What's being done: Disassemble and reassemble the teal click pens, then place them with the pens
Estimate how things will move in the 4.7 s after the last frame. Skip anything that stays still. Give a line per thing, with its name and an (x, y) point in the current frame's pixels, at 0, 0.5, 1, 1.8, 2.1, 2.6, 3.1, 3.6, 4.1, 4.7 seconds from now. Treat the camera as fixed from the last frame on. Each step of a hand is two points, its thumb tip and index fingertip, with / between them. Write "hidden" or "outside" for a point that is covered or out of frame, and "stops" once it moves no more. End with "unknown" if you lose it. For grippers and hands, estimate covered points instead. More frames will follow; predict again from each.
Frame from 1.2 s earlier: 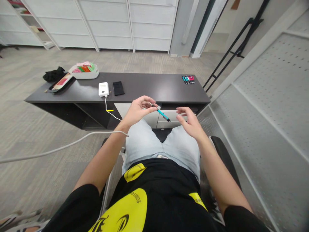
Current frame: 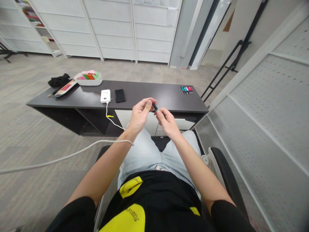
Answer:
teal click pen barrel: (156, 110) (157, 99) (158, 101) (161, 99) (162, 98) (165, 94) (165, 95) (160, 96) (161, 97) (162, 98)
black pen grip section: (154, 106) (153, 96) (154, 99) (156, 96) (157, 95) (164, 90) (162, 91) (156, 93) stops
left hand: (153, 99)/(154, 103) (153, 91)/(152, 94) (153, 94)/(151, 98) (150, 99)/(148, 99) (150, 100)/(147, 96) (168, 88)/(166, 92) (164, 89)/(163, 92) (161, 92)/(157, 96) stops
right hand: (154, 109)/(155, 116) (155, 99)/(156, 101) (155, 101)/(155, 102) (158, 98)/(159, 99) (159, 97)/(160, 99) (164, 91)/(165, 99) (163, 95)/(162, 96) (159, 97)/(158, 99) stops

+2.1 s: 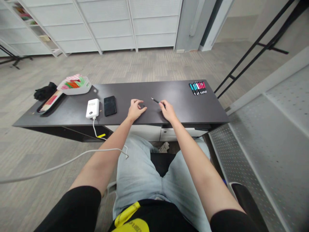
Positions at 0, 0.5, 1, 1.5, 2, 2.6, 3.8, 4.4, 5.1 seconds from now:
black pen grip section: (156, 101) (163, 96) (161, 95) (154, 99) (155, 100) (155, 101) hidden (146, 97) (144, 100)
left hand: (148, 108)/(143, 103) (169, 93)/(167, 98) (165, 93)/(164, 96) (160, 97)/(156, 102) (160, 98)/(156, 103) (160, 98)/(155, 103) (158, 97)/(154, 102) (150, 92)/(149, 96) (147, 102)/(145, 102)
right hand: (158, 103)/(160, 106) (164, 98)/(166, 107) (163, 101)/(162, 102) (158, 104)/(157, 105) (158, 103)/(159, 107) (158, 104)/(159, 106) (158, 104)/(157, 105) (159, 104)/(159, 106) (160, 103)/(161, 105)

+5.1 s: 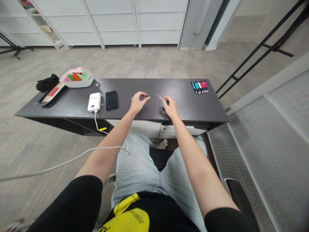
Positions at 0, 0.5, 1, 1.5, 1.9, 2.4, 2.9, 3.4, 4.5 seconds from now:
black pen grip section: (146, 97) (150, 102) stops
thin white ink refill: (160, 97) (160, 97) (160, 99) (159, 99) (157, 99) (155, 102) (159, 98) (158, 99) (156, 102)
left hand: (149, 99)/(146, 98) (151, 104)/(150, 104) (153, 104)/(150, 100) (152, 104)/(152, 101) (153, 105)/(152, 98) (151, 101)/(152, 102) (151, 102)/(153, 103) (154, 104)/(154, 104) (155, 107)/(153, 110)

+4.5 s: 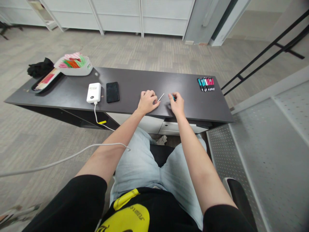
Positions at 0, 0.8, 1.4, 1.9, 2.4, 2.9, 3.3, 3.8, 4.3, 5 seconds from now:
teal click pen barrel: (174, 97) (170, 95) (168, 97) stops
left hand: (159, 103)/(156, 105) (160, 101)/(161, 98) (153, 96)/(156, 93) (155, 98)/(158, 95) (160, 101)/(162, 97) (161, 103)/(163, 99) (157, 97)/(159, 95) (146, 88)/(150, 92) (144, 87)/(148, 91) (146, 94)/(149, 91)
right hand: (169, 94)/(170, 97) (168, 95)/(168, 94) (168, 98)/(169, 97) (166, 97)/(166, 98) (167, 98)/(166, 97) (168, 94)/(169, 97) (167, 96)/(166, 96) (164, 100)/(163, 99) (166, 99)/(166, 98) (167, 100)/(165, 99)

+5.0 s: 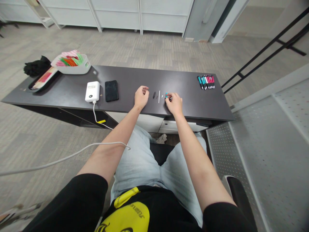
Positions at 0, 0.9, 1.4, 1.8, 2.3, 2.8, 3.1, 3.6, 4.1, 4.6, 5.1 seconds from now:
left hand: (146, 92)/(148, 90) (146, 92)/(150, 91) (145, 91)/(149, 91) (149, 92)/(151, 89) (163, 104)/(165, 100) (159, 100)/(161, 102) (156, 96)/(157, 96) (154, 90)/(153, 91) (158, 96)/(157, 96) (159, 98)/(159, 93) (162, 103)/(161, 103)
right hand: (167, 98)/(165, 97) (165, 99)/(166, 94) (166, 99)/(167, 99) (170, 95)/(168, 93) (169, 91)/(171, 92) (169, 91)/(171, 92) (165, 95)/(165, 94) (162, 97)/(160, 96) (160, 98)/(160, 98) (160, 97)/(160, 97) (168, 89)/(170, 91)

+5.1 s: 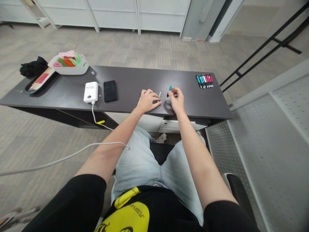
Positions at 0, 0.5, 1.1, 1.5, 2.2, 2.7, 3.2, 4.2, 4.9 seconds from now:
teal click pen barrel: (169, 90) (171, 90) (171, 89) (171, 90) (165, 94) (162, 95) (162, 95) stops
thin white ink refill: (159, 95) (162, 99) (156, 103) (162, 105) (159, 92) (157, 94) (159, 92) hidden hidden
left hand: (161, 103)/(160, 103) (160, 104)/(157, 105) (154, 101)/(153, 105) (156, 105)/(155, 107) (150, 91)/(151, 93) (150, 93)/(151, 95) (157, 94)/(153, 91) (154, 92)/(153, 93) (155, 93)/(154, 95)
right hand: (167, 88)/(169, 90) (169, 88)/(170, 89) (169, 89)/(171, 90) (170, 91)/(171, 90) (162, 95)/(161, 95) (160, 97)/(158, 95) (160, 96)/(157, 96) (158, 98)/(157, 99) (160, 96)/(157, 98)

